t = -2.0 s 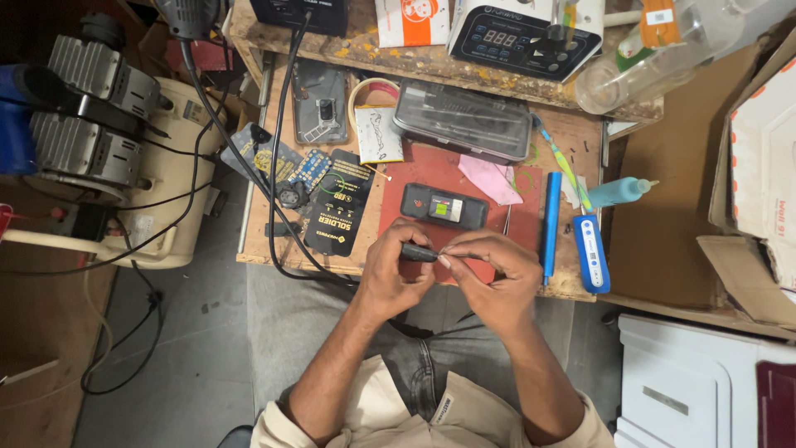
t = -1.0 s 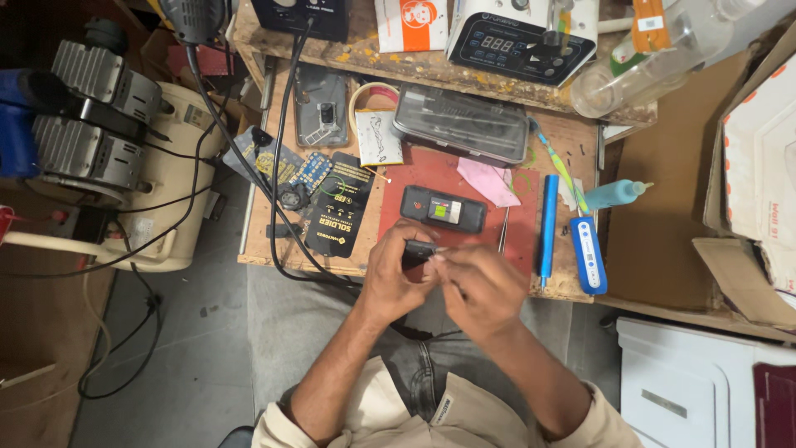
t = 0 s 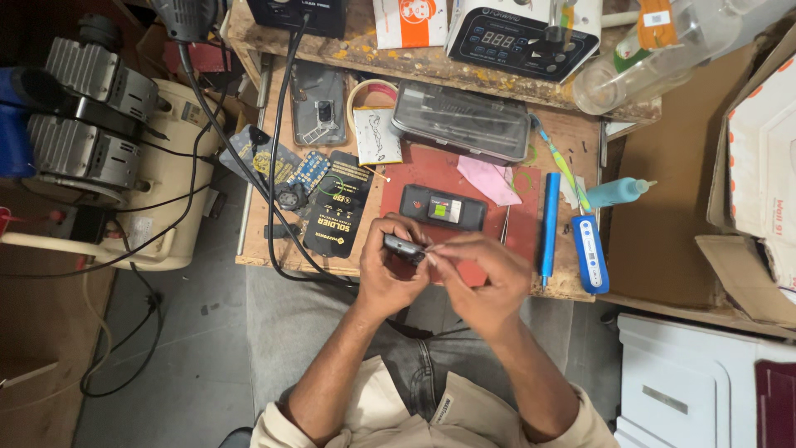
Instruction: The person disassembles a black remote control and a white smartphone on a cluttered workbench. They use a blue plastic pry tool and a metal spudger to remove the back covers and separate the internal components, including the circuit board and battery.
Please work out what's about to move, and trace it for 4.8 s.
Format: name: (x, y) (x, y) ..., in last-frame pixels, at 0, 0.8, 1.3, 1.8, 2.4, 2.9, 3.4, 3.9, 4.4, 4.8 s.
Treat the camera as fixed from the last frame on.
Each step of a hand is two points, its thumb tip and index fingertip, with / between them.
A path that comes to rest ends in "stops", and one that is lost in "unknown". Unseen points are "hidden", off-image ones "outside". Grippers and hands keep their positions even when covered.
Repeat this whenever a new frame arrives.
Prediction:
phone circuit board with screen: (404, 249) (403, 248) (393, 245) (387, 254) (368, 252) (365, 250) (368, 254) (417, 252) (426, 221) (407, 217)
black phone front housing: (404, 244) (403, 250) (393, 237) (392, 239) (446, 208) stops
rubber phone keypad: hidden hidden hidden (363, 228) (355, 224) (352, 223) (356, 228) (392, 251) (418, 252) (418, 244)
flat metal pry tool: (429, 253) (468, 248) (493, 245) hidden hidden hidden (426, 264) hidden hidden hidden
left hand: (430, 258)/(407, 237) (436, 257)/(407, 239) (409, 245)/(379, 218) (369, 242)/(370, 180) (335, 224)/(352, 174) (329, 221)/(348, 174) (330, 223)/(350, 176) (309, 218)/(411, 194) (401, 235)/(445, 210) (397, 246)/(420, 192)
right hand: (433, 255)/(442, 247) (433, 262)/(430, 261) (480, 244)/(490, 234) (419, 279)/(413, 251) (480, 208)/(472, 210) (464, 213)/(481, 191) (400, 286)/(410, 239) (453, 272)/(439, 228) (485, 222)/(500, 199) (410, 270)/(430, 226)

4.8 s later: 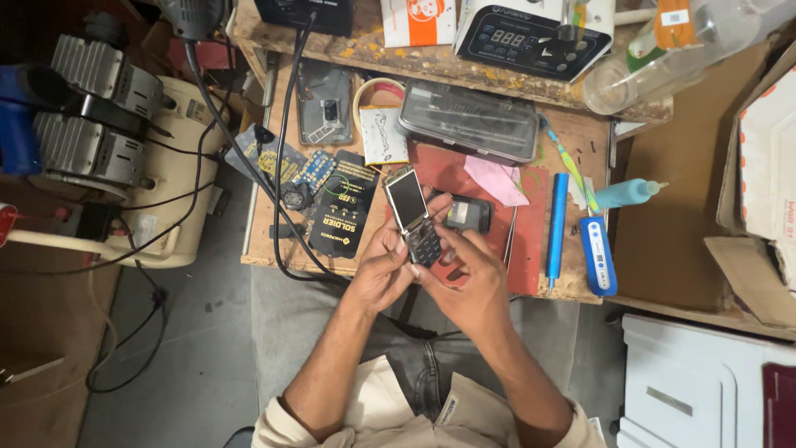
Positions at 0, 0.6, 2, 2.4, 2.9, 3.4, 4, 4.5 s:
phone circuit board with screen: (412, 215) (390, 218) (432, 222) (430, 226) (431, 221) (422, 223) (409, 226) (424, 241)
rubber phone keypad: (423, 243) (475, 214) (470, 206) stops
black phone inner frame: hidden hidden hidden hidden hidden (399, 220) (415, 225) hidden
left hand: (401, 245)/(424, 190) (383, 237)/(401, 203) (427, 249)/(424, 239) (424, 254)/(421, 249) (418, 242)/(421, 242) (405, 238)/(422, 194) (408, 241)/(427, 214) (440, 253)/(422, 222)
right hand: (414, 269)/(434, 225) (492, 218)/(493, 205) (444, 251)/(446, 242) (447, 246)/(436, 251) (445, 250)/(441, 250) (420, 264)/(434, 246) (489, 245)/(496, 216) (487, 226)/(491, 215)

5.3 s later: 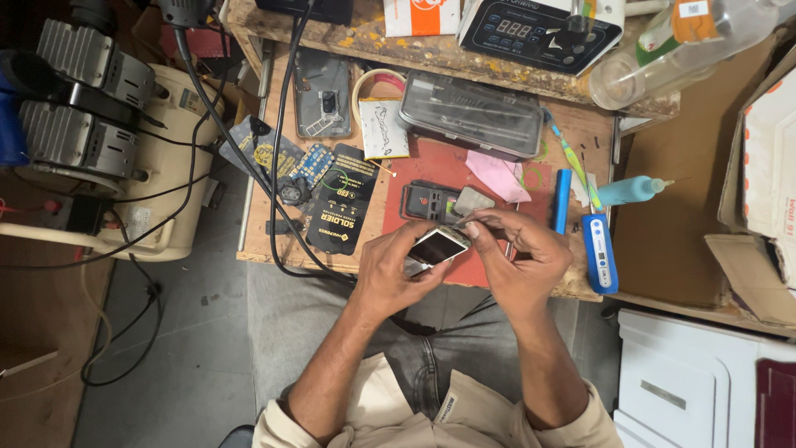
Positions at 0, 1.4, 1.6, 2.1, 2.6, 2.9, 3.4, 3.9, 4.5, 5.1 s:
phone circuit board with screen: (435, 249) (439, 261) (428, 249) (420, 246) (421, 239) (423, 240) (425, 243) (384, 229) (357, 236) (367, 245)
black phone inner frame: hidden hidden hidden hidden hidden hidden hidden (399, 228) (465, 196) (445, 185)
flat metal pry tool: (479, 224) hidden hidden (474, 233) (469, 242) (470, 238) (471, 232) (428, 245) hidden hidden
left hand: (445, 261)/(433, 226) (444, 276)/(442, 232) (440, 265)/(432, 228) (433, 253)/(417, 220) (429, 246)/(416, 221) (431, 252)/(418, 218) (435, 255)/(424, 205) (402, 220)/(385, 181) (333, 219)/(377, 161) (329, 213)/(399, 171)
right hand: (474, 226)/(481, 212) (471, 240)/(471, 235) (492, 225)/(492, 217) (462, 246)/(458, 227) (448, 244)/(459, 227) (439, 253)/(454, 230) (441, 247)/(453, 237) (414, 269)/(418, 243) (500, 206)/(497, 196) (525, 204)/(513, 185)

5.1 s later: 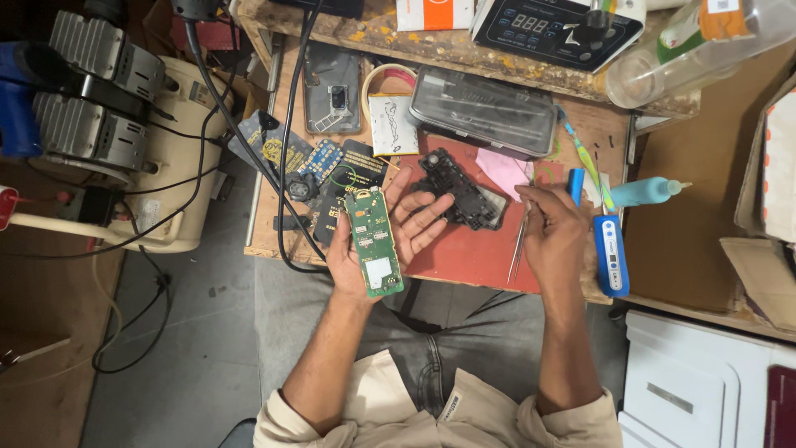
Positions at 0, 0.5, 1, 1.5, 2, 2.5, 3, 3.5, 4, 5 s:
phone circuit board with screen: (374, 243) (374, 245) (371, 260) (372, 331) (372, 341) (375, 342) (377, 352) (386, 328) (391, 317) (411, 275)
left hand: (337, 210)/(407, 169) (336, 211)/(411, 172) (323, 242)/(391, 182) (293, 355)/(371, 258) (293, 379)/(375, 275) (301, 388)/(376, 279) (320, 414)/(392, 289) (326, 374)/(392, 264) (326, 353)/(401, 257) (434, 331)/(414, 243)
right hand: (533, 205)/(521, 185) (525, 218)/(525, 201) (412, 313)/(411, 285) (462, 373)/(470, 343) (463, 367)/(471, 342) (469, 364)/(475, 339) (473, 353)/(475, 332) (476, 349)/(478, 326) (471, 349)/(477, 328) (426, 338)/(439, 300)

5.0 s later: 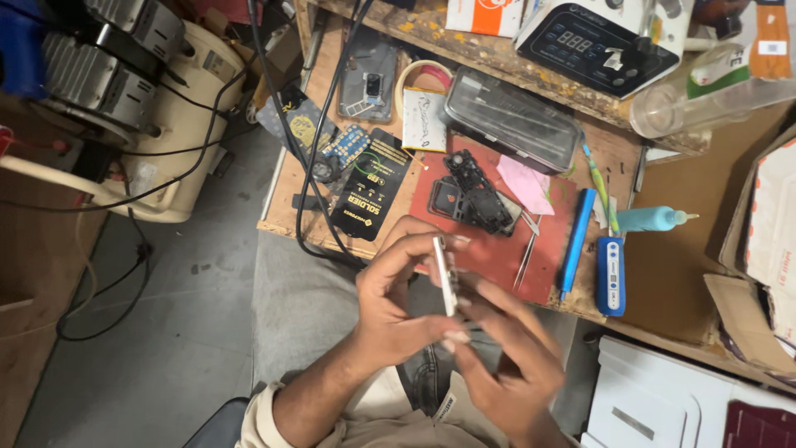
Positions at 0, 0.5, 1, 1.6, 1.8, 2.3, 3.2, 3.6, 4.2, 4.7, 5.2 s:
phone circuit board with screen: (445, 276) (470, 277) (471, 282) (483, 279) (482, 280) (480, 290) (495, 286) (474, 279) (451, 280) (464, 292) (466, 295)
left hand: (473, 335)/(457, 244) (445, 265)/(464, 229) (461, 291)/(475, 220) (480, 313)/(471, 225) (479, 314)/(472, 226) (483, 321)/(487, 250) (485, 313)/(489, 256) (456, 302)/(460, 227) (421, 296)/(431, 229) (432, 309)/(450, 246) (442, 323)/(456, 257)
right hand: (448, 342)/(467, 305) (483, 313)/(467, 286) (482, 308)/(478, 282) (499, 296)/(521, 251) (501, 300)/(514, 252) (499, 310)/(510, 274) (522, 302)/(528, 278) (527, 327)/(548, 299) (506, 338)/(551, 310) (512, 354)/(568, 327) (448, 314)/(498, 272)

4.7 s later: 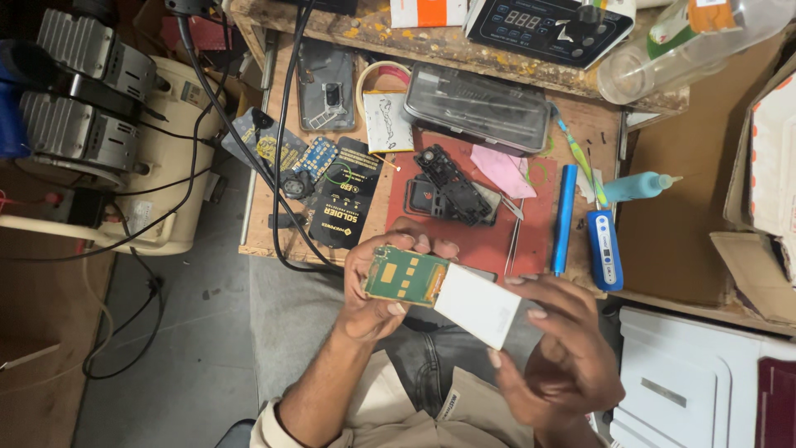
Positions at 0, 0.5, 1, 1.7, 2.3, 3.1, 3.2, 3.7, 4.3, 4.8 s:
phone circuit board with screen: (433, 286) (434, 289) (446, 260) (444, 245) (441, 244) (440, 247) stops
left hand: (403, 307)/(414, 242) (417, 319)/(428, 252) (434, 287)/(425, 226) (418, 264)/(428, 221) (416, 264)/(422, 224) (414, 266)/(420, 228) stops
right hand: (490, 341)/(536, 308) (416, 311)/(450, 264) (482, 290)/(495, 239) (566, 143)/(571, 131) (565, 136)/(579, 112) (499, 240)/(501, 230) (493, 245)/(498, 235) (492, 240)/(496, 238) (487, 247)/(490, 242) (489, 245)/(491, 244)

